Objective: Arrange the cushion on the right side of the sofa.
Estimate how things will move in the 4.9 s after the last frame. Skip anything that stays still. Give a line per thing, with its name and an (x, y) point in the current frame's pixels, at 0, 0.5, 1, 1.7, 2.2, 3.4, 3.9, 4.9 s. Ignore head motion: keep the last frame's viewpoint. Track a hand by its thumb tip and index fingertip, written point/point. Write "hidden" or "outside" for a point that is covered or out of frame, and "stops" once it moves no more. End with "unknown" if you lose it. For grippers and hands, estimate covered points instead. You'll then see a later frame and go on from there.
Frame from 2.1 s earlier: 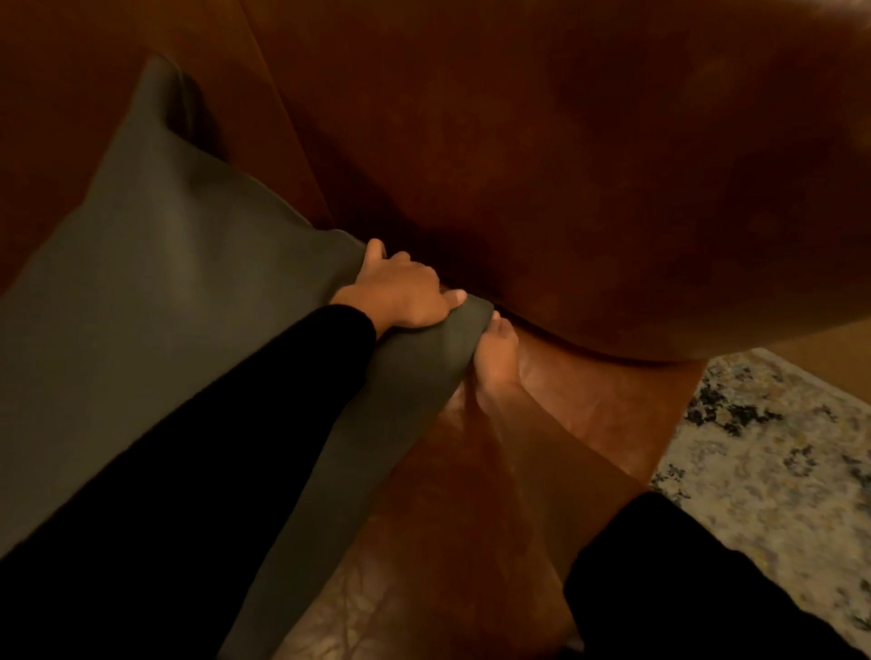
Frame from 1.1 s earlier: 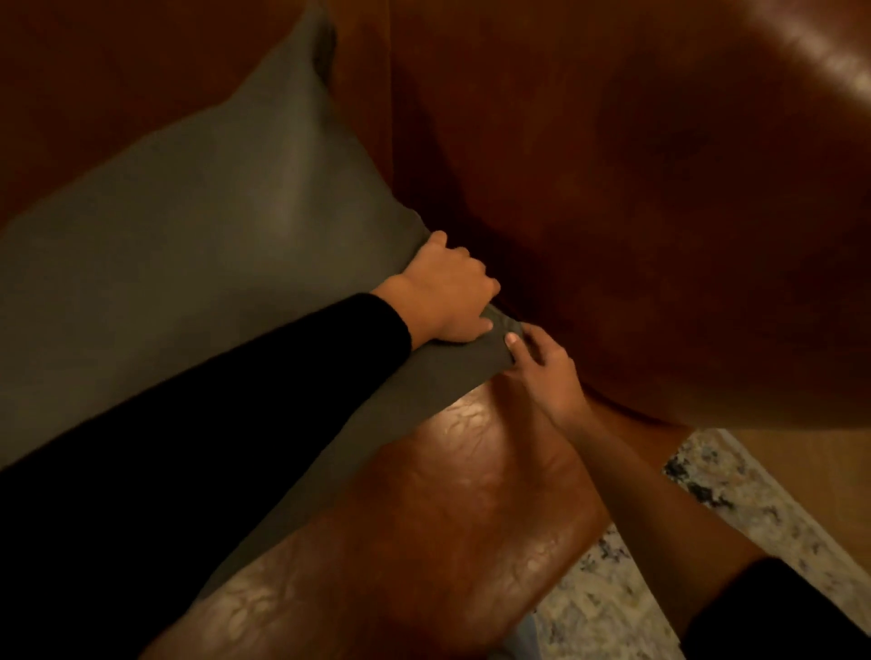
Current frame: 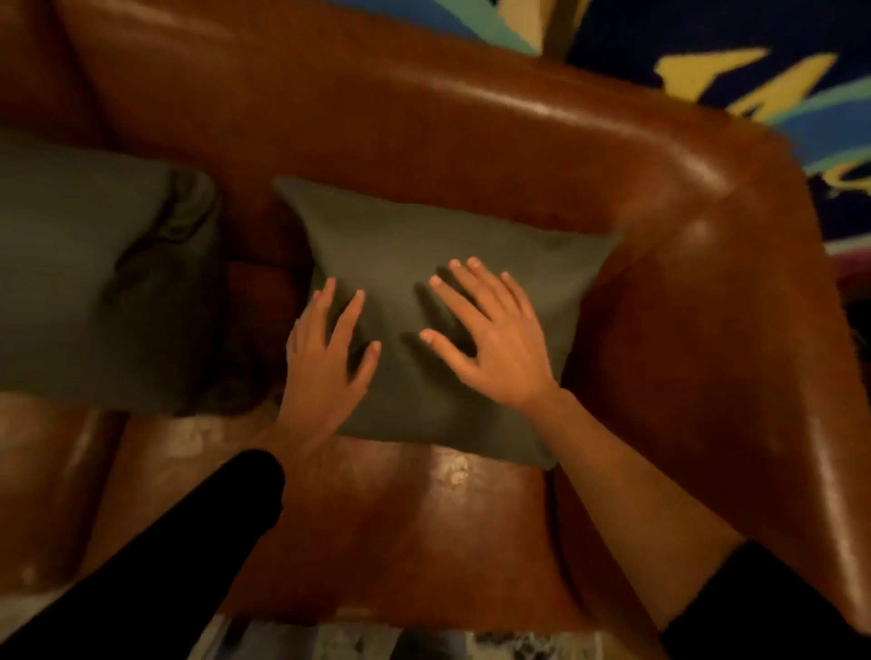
gray-green square cushion: (435, 320) (435, 320) (422, 318) (438, 326) (440, 322) (425, 327) (429, 325) (460, 328)
left hand: (375, 343)/(359, 298) (253, 429)/(233, 413) (272, 397)/(293, 393) (276, 423)/(288, 414) (327, 418)/(335, 411) (284, 417)/(278, 413) (292, 370)/(303, 376) (385, 287)/(353, 235)
right hand: (426, 326)/(436, 279) (283, 419)/(282, 385) (280, 442)/(262, 398) (281, 396)/(308, 372) (281, 391)/(294, 371) (273, 381)/(285, 362) (286, 356)/(283, 338) (393, 290)/(393, 240)

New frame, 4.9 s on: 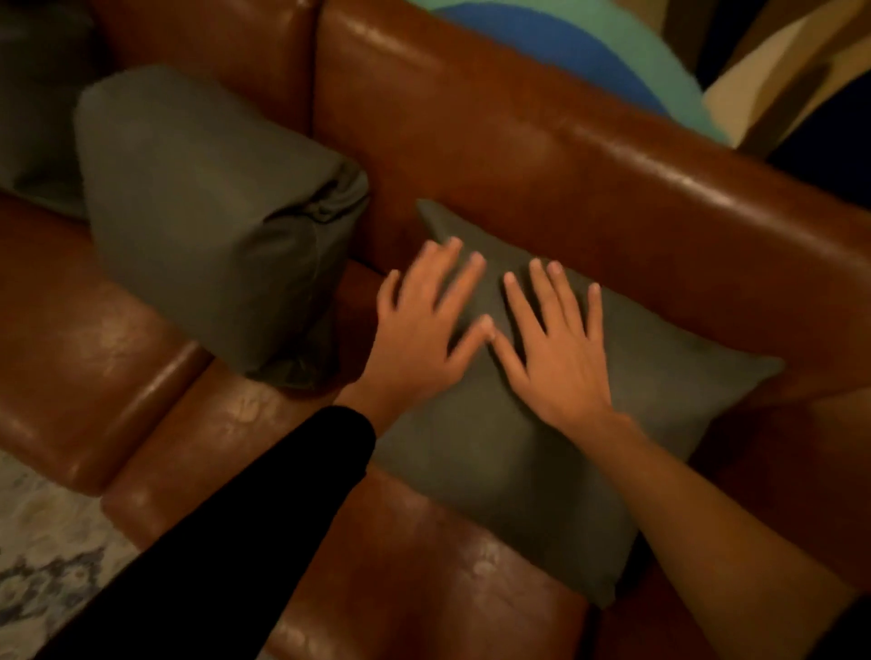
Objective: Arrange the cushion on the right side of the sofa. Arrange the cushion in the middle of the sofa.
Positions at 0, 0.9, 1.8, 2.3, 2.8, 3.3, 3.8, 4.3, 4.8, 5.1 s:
gray-green square cushion: (551, 395) (514, 401) (519, 404) (525, 384) (532, 383) (532, 395) stops
left hand: (490, 320)/(476, 259) (524, 442)/(568, 335) (485, 452)/(525, 350) (340, 464)/(452, 445) (412, 481)/(463, 446) (450, 395)/(433, 312) (178, 243)/(199, 245) (95, 120)/(164, 95) (260, 174)/(288, 151) (286, 191)/(309, 165)
right hand: (495, 328)/(512, 279) (563, 382)/(593, 345) (526, 427)/(586, 364) (510, 543)/(519, 444) (501, 516)/(521, 449) (579, 430)/(637, 363) (356, 278)/(374, 295) (271, 160)/(291, 193) (336, 197)/(349, 199) (311, 198)/(333, 193)

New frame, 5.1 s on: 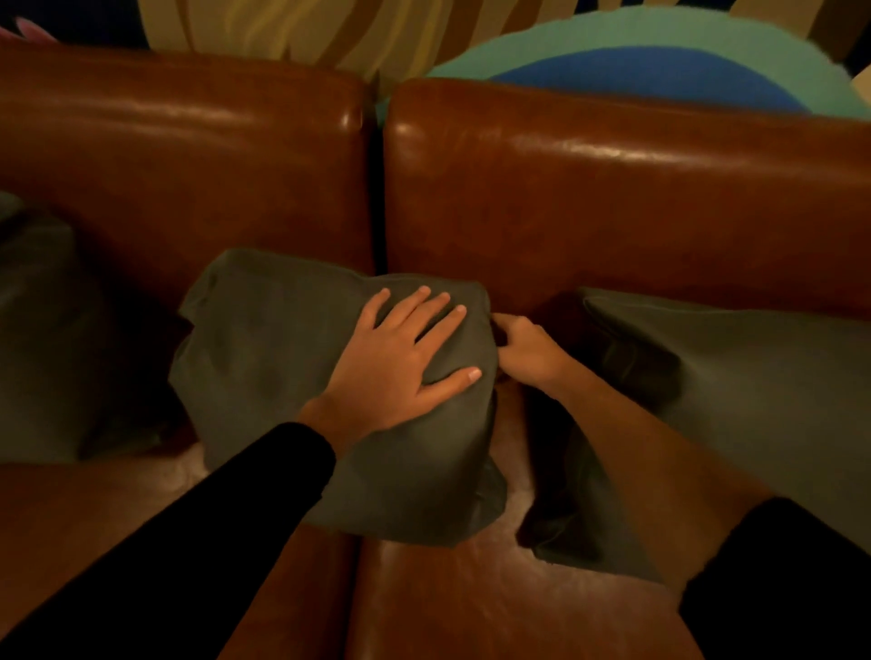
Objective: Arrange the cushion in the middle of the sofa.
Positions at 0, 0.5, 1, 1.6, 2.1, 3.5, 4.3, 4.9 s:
gray-green square cushion: (340, 388) (348, 390) (350, 390) (348, 389) (352, 394) (341, 380) (308, 379) (339, 384)
left hand: (471, 365)/(453, 311) (467, 363)/(449, 314) (463, 361)/(447, 313) (464, 362)/(446, 314) (454, 341)/(438, 305) (204, 257)/(208, 253) (170, 261)/(164, 246) (279, 460)/(288, 361)
right hand: (460, 342)/(464, 318) (533, 288)/(550, 278) (556, 268)/(566, 288) (539, 275)/(566, 271) (537, 268)/(554, 265) (156, 308)/(226, 238) (210, 327)/(261, 262) (275, 446)/(298, 349)

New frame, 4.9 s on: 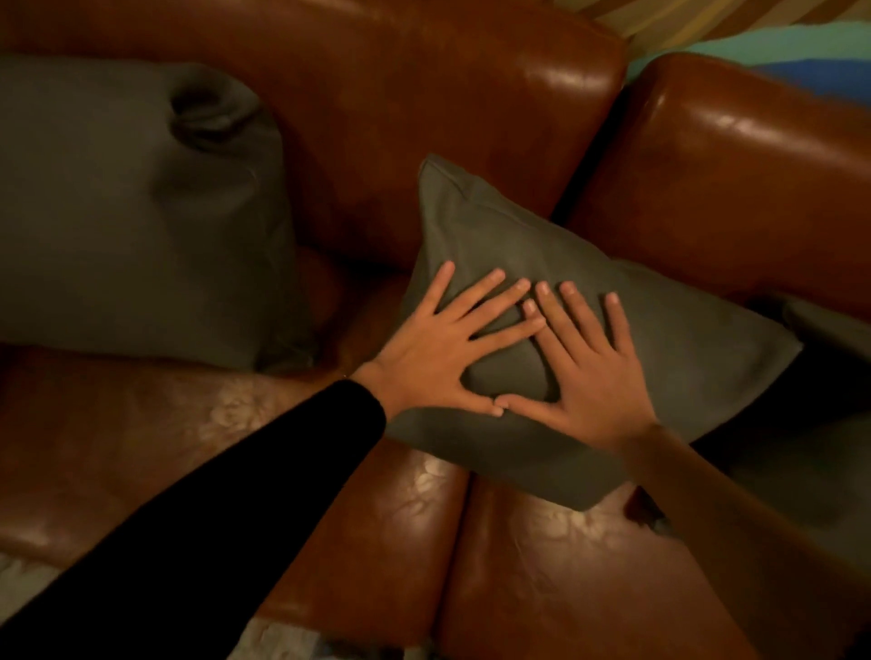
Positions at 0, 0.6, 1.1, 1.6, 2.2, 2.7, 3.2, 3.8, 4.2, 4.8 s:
gray-green square cushion: (565, 340) (534, 339) (537, 319) (525, 310) (513, 283) (517, 278) (521, 314) (540, 334) (540, 334) (519, 330)
left hand: (503, 401)/(528, 309) (487, 468)/(565, 439) (481, 441)/(549, 402) (623, 513)/(693, 496) (621, 457)/(646, 410) (628, 456)/(656, 401) (639, 444)/(674, 392) (462, 420)/(446, 358) (356, 437)/(344, 426) (355, 380)/(366, 375)
right hand: (499, 387)/(532, 299) (532, 465)/(566, 396) (573, 461)/(598, 404) (609, 507)/(641, 461) (585, 502)/(628, 451) (622, 498)/(618, 484) (672, 420)/(714, 383) (566, 441)/(559, 402) (376, 453)/(384, 433) (354, 393)/(366, 362)

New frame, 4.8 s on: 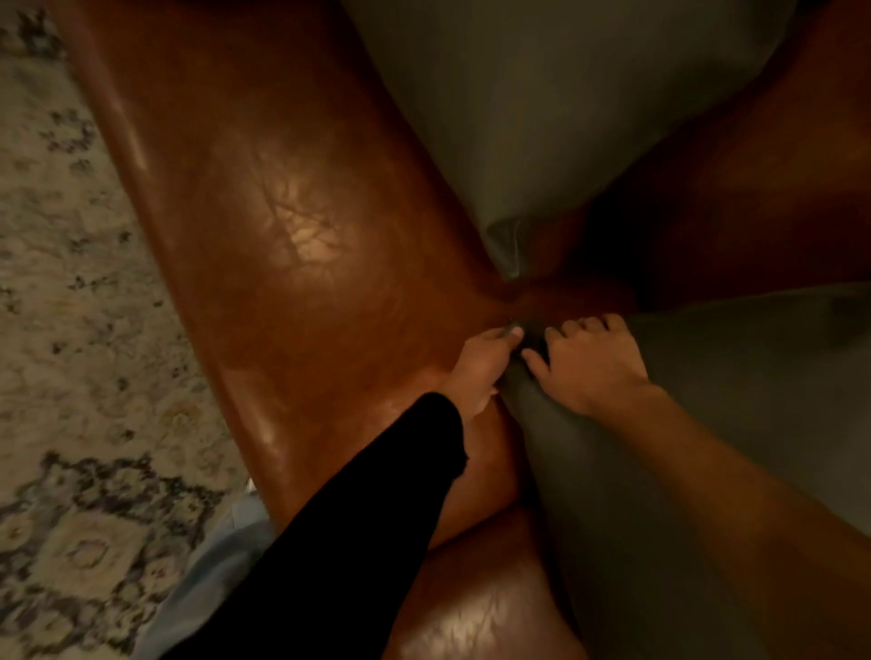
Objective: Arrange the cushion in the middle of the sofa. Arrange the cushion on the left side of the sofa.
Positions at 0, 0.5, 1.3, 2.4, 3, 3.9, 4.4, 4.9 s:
gray-green square cushion: (721, 463) (744, 479) outside (785, 532) (739, 495) (766, 520) (755, 514) (731, 504)
left hand: (519, 331)/(525, 337) (493, 343)/(507, 350) (697, 384)/(672, 304) (551, 525)/(769, 585) (533, 526)/(585, 615) (673, 583)/(793, 519) (792, 615)/outside (791, 544)/outside
right hand: (524, 345)/(548, 329) (536, 354)/(558, 332) (776, 406)/(824, 331) (632, 589)/(798, 582) (578, 630)/(602, 593) (744, 563)/(832, 546) (870, 559)/outside outside

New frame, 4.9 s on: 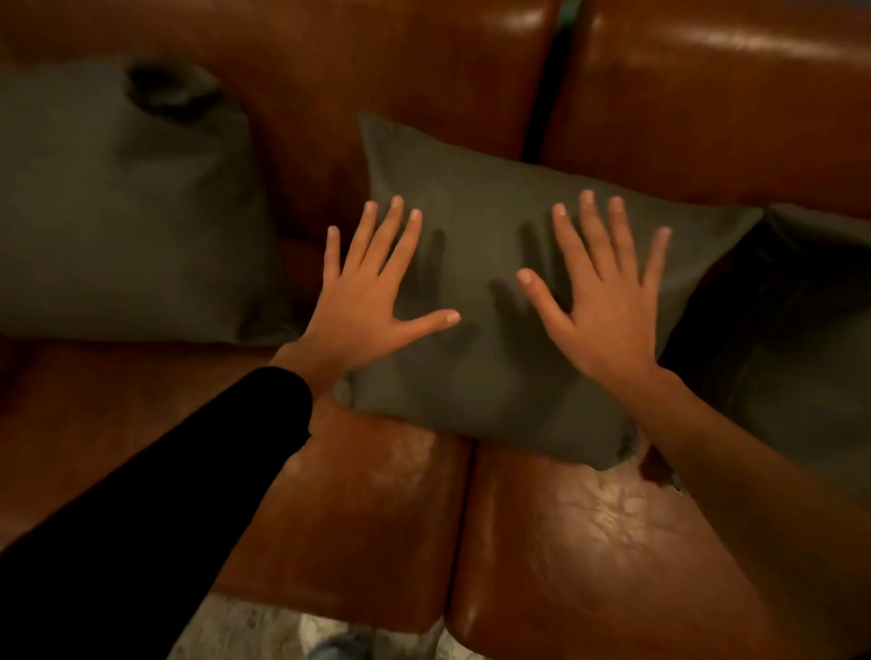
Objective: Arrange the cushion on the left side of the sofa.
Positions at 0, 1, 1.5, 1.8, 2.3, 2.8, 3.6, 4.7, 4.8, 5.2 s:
gray-green square cushion: (122, 204) (122, 204) (92, 202) (102, 208) (96, 195) (92, 181) (36, 149) outside outside outside
left hand: (456, 313)/(412, 209) outside (54, 86)/(80, 12) (137, 135)/(147, 45) (150, 128)/(172, 96) (159, 148)/(182, 110) (30, 78)/(58, 73) outside outside outside
right hand: (528, 268)/(561, 206) outside (165, 45)/(186, 62) (195, 95)/(194, 114) (225, 57)/(262, 72) (246, 55)/(271, 42) (98, 33)/(145, 49) outside outside outside

